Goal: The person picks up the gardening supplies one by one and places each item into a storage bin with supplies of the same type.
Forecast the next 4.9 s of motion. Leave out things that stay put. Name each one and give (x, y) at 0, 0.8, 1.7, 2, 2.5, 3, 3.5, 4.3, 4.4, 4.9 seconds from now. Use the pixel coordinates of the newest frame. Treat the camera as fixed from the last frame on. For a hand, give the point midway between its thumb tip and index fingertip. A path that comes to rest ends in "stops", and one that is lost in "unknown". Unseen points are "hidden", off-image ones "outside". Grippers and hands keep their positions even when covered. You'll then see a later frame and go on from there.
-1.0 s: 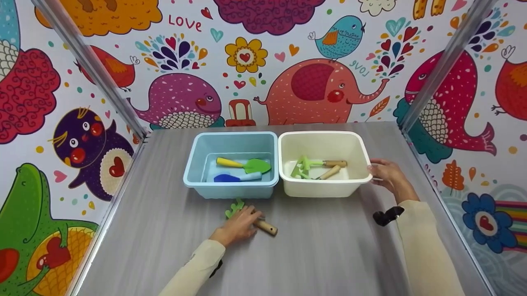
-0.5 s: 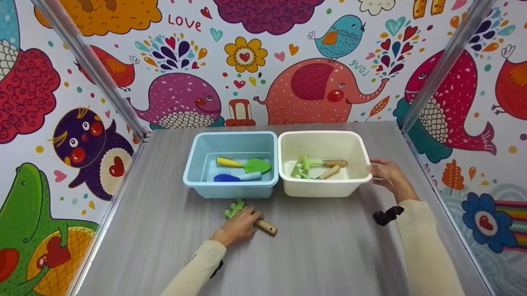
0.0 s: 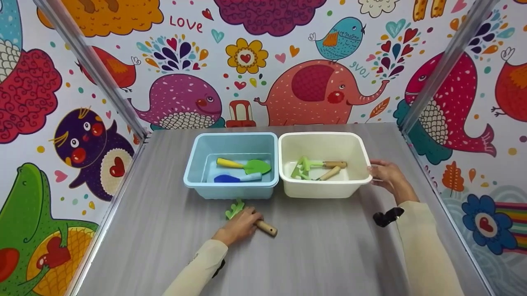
green hand rake with wooden handle: (252, 220) (253, 219) (261, 214) (263, 211) (266, 206) (269, 201) (274, 195) (281, 185) (282, 183) (287, 177)
left hand: (259, 228) (261, 226) (269, 220) (271, 217) (273, 209) (276, 200) (280, 193) (285, 181) (286, 179) (288, 172)

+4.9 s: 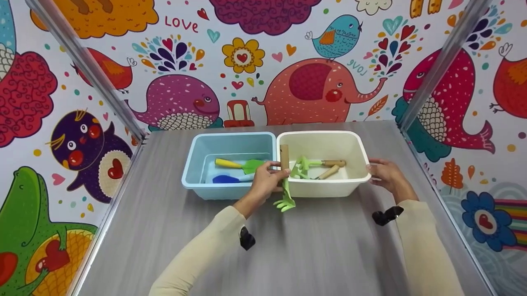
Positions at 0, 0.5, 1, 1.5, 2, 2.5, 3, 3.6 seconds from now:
green hand rake with wooden handle: (285, 177) (287, 171) (285, 168) (288, 164) (293, 159) (291, 155) (296, 161) (297, 164)
left hand: (286, 171) (286, 167) (283, 164) (286, 161) (292, 155) (286, 152) (292, 157) (294, 166)

